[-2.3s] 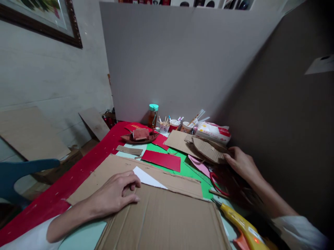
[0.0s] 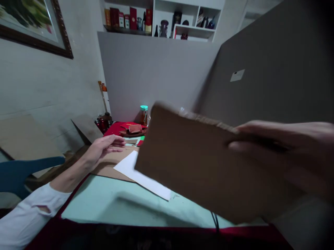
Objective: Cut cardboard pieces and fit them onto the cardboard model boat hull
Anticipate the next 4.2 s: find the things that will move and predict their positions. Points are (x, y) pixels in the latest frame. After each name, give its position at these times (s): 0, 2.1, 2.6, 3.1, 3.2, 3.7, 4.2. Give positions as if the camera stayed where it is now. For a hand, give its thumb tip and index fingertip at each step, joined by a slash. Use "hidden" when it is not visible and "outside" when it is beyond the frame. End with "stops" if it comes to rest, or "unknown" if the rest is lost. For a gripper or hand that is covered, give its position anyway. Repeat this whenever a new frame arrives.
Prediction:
large creased cardboard sheet: (209, 165) hidden hidden (146, 169) stops

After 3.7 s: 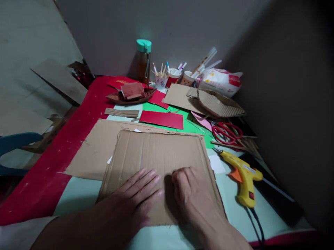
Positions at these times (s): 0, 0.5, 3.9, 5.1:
large creased cardboard sheet: (161, 174) (161, 174) (111, 136) (160, 111)
red-handled scissors: (226, 133) (226, 133) (282, 152) (268, 131)
left hand: (145, 208)/(164, 191) (126, 195)/(130, 196) (94, 137)/(91, 118) unknown
right hand: (183, 178)/(174, 184) (237, 218)/(230, 219) (263, 164)/(242, 141) (267, 116)/(249, 117)

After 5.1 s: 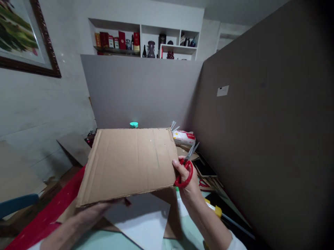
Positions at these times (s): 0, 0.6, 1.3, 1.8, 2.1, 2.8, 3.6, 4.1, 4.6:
large creased cardboard sheet: (133, 162) (77, 171) (91, 170) (100, 172) (94, 172) (90, 178) (82, 185) (103, 197) (119, 206)
red-handled scissors: (185, 167) (164, 186) (158, 193) (159, 193) (160, 193) (160, 195) (157, 215) outside (187, 199)
right hand: (175, 159)/(179, 160) (148, 185)/(150, 182) (143, 193)/(144, 190) (146, 190)/(153, 204) (146, 189)/(149, 200) (146, 188)/(151, 200) (138, 205)/(146, 217) outside (188, 204)/(188, 192)

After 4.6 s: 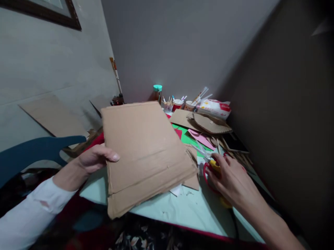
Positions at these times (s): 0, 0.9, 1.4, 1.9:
large creased cardboard sheet: (146, 153) (160, 164) (159, 163) (161, 157)
left hand: (118, 158)/(123, 150) (131, 199)/(139, 187) (125, 196)/(142, 192) (135, 177)/(142, 182)
right hand: (209, 167)/(211, 159) (169, 216)/(163, 199) (160, 212)/(161, 192) (169, 193)/(164, 196)

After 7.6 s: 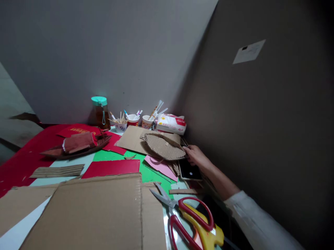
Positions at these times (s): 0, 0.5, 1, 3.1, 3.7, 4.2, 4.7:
slim utility knife: (186, 144) (199, 193) outside outside hidden hidden outside
right hand: (179, 146)/(180, 145) (209, 199)/(200, 211) outside unknown

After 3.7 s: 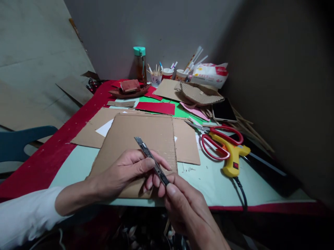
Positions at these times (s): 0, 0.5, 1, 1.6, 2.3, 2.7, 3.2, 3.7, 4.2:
slim utility knife: (154, 163) (154, 165) (154, 162) (199, 185) (195, 196) (192, 213) (192, 213) (191, 214) (194, 220)
left hand: (157, 159)/(170, 169) (164, 168)/(164, 186) (164, 175)/(162, 187) (166, 180)/(172, 175) (164, 183)/(162, 188) (162, 181)/(162, 185) (163, 181)/(182, 187) (170, 205)/(183, 182) (174, 197)/(184, 182)
right hand: (164, 180)/(160, 200) (155, 187)/(144, 203) (162, 184)/(160, 209) (226, 202)/(216, 214) (214, 209)/(219, 237) (201, 214)/(214, 245) (200, 214)/(205, 243) (203, 223)/(202, 244) (205, 234)/outside

